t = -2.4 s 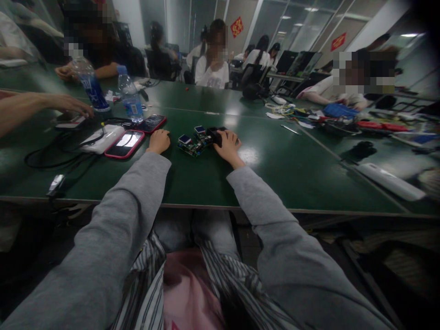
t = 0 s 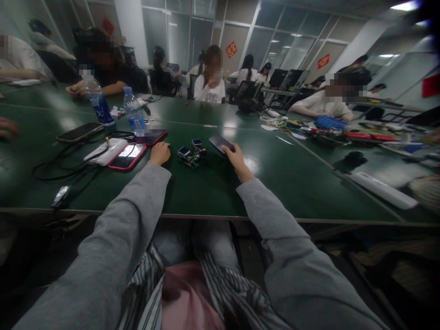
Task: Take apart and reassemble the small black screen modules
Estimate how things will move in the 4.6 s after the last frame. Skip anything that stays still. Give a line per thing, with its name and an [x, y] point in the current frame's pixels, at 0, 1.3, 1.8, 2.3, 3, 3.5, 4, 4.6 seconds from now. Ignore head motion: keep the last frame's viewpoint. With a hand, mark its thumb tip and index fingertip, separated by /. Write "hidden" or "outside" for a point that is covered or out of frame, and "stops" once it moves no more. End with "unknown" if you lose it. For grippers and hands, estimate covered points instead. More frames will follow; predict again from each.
black plastic module case: hidden [222, 149] [224, 148] [220, 152] [218, 151] [213, 151] stops

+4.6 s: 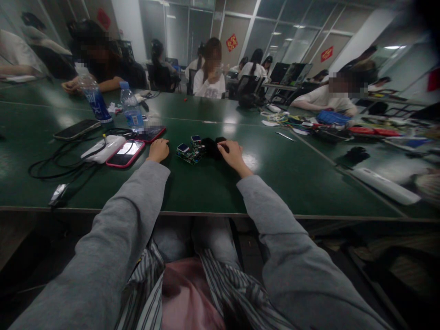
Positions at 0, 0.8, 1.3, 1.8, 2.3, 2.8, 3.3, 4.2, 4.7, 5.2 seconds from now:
black plastic module case: [211, 148] [210, 146] [212, 146] [215, 145] [215, 145] [215, 146] [215, 146] [214, 145] [218, 144] [218, 142]
black plastic module case: [222, 144] [219, 142] [220, 142] [225, 141] [225, 141] [225, 141] [225, 141] [224, 141] [228, 140] [232, 145]
right hand: [219, 144]/[218, 145] [212, 150]/[215, 149] [215, 149]/[217, 149] [219, 147]/[221, 148] [219, 148]/[221, 150] [218, 148]/[221, 151] [218, 148]/[221, 151] [217, 150]/[220, 150] [221, 149]/[224, 148] [202, 152]/[200, 146]

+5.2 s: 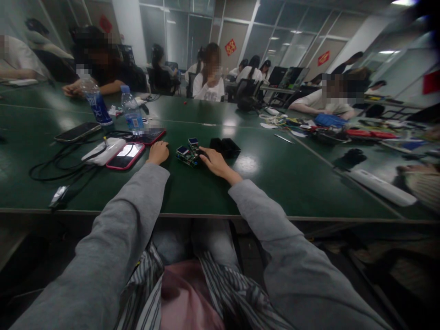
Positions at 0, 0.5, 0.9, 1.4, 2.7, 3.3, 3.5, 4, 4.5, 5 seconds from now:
black plastic module case: [219, 147] [219, 147] [219, 147] [217, 146] [326, 176] [347, 183] stops
black plastic module case: [231, 148] [231, 148] [231, 148] [227, 143] [338, 175] [245, 155] [207, 143] [203, 144] stops
green circuit board with small screen: [195, 147] [203, 149] [203, 149] [183, 141] stops
right hand: [201, 155]/[199, 148] [205, 153]/[207, 150] [206, 153]/[207, 147] [223, 147]/[224, 144] [331, 178]/[336, 184] [250, 162]/[250, 161] [214, 151]/[213, 146] [201, 164]/[190, 149] [189, 167]/[188, 153] [198, 154]/[198, 153]

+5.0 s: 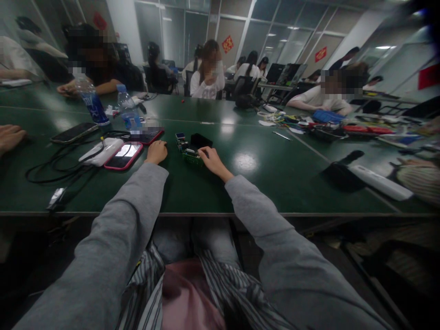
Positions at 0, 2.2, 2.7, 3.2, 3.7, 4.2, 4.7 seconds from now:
black plastic module case: [343, 178] [343, 178] [340, 177] [243, 164] [173, 155] [179, 158] [179, 158]
green circuit board with small screen: [192, 154] hidden [346, 171] [255, 160] [174, 151] [178, 153] [178, 153]

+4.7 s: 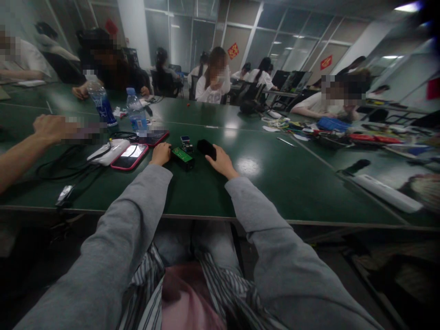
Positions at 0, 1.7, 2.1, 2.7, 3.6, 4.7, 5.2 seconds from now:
black plastic module case: [206, 149] hidden [355, 194] [355, 194] [355, 194] [355, 194] [279, 172]
green circuit board with small screen: [186, 143] [186, 143] [186, 143] [194, 148] [209, 149] hidden hidden

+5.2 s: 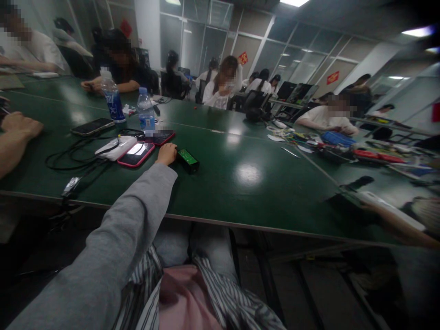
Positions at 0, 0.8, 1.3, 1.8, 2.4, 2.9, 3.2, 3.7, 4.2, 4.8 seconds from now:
black plastic module case: [188, 162] [188, 162] [188, 162] [190, 160] [203, 158] [210, 157] [207, 156] [196, 154] [191, 151] [188, 140]
black plastic module case: [285, 182] [216, 157] [196, 154] [198, 155] [212, 152] [218, 151] [214, 149] [206, 150] [202, 149] [218, 153]
green circuit board with small screen: [188, 157] [188, 157] [188, 157] [190, 155] [204, 153] [211, 153] [207, 155] [194, 156] [191, 155] [183, 148]
green circuit board with small screen: hidden [217, 152] [195, 151] [197, 152] [211, 150] [217, 149] [212, 148] hidden hidden hidden
left hand: [175, 151]/[179, 148] [174, 151]/[178, 147] [175, 150]/[178, 147] [175, 150]/[179, 146] [178, 149]/[181, 145] [179, 150]/[181, 146] [181, 149]/[185, 145] [199, 139]/[198, 146] [194, 139]/[189, 143] [178, 133]/[183, 138]

